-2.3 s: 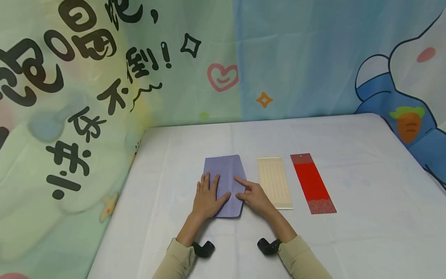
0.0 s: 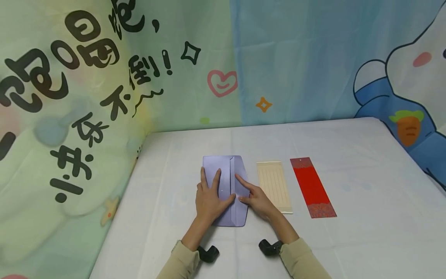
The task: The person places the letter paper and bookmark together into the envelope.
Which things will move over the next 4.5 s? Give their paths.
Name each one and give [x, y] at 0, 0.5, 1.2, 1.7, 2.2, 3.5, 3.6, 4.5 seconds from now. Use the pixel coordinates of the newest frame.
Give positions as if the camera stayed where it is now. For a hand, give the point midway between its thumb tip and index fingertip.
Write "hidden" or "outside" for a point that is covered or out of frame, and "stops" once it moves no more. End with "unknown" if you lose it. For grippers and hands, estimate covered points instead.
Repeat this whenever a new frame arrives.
cream letter paper: [274, 187] [274, 187] [274, 187] [273, 187] [271, 186] [251, 186] [249, 188] [239, 190]
right hand: [245, 185] [245, 185] [253, 180] [280, 179] [278, 181] [262, 180] [260, 182] [247, 186]

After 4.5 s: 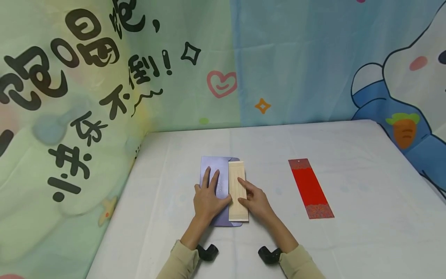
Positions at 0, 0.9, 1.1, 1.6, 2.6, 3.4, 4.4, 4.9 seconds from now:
red bookmark: [310, 188] [310, 188] [310, 188] [310, 188] [310, 188] [308, 189] [307, 187] [297, 186]
right hand: [246, 186] [243, 187] [243, 187] [242, 188] [244, 188] [313, 178] [314, 180] [307, 174]

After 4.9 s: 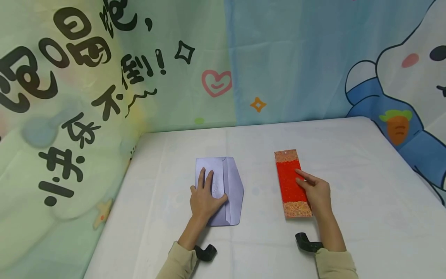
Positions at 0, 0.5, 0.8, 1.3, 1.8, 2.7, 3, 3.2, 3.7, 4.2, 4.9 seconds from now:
purple envelope: [219, 191] [220, 190] [220, 190] [220, 190] [219, 190] [221, 190] [224, 189] [224, 189] [226, 190] stops
red bookmark: [293, 184] [253, 189] [242, 190] [242, 189] [239, 189] [235, 189] [235, 190] [235, 189] [235, 189] [234, 188] hidden
left hand: [227, 180] [229, 179] [231, 178] [231, 178] [230, 178] [231, 178] [234, 178] [234, 178] [235, 178] stops
right hand: [303, 172] [266, 185] [255, 188] [255, 186] [250, 186] [246, 190] stops

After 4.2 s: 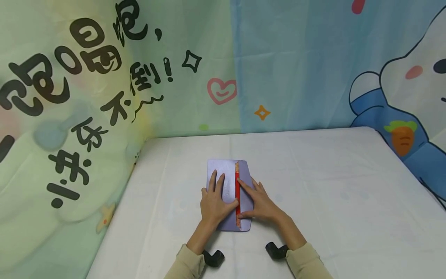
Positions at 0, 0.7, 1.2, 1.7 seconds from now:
right hand: [246, 196] [246, 196] [246, 196] [256, 189]

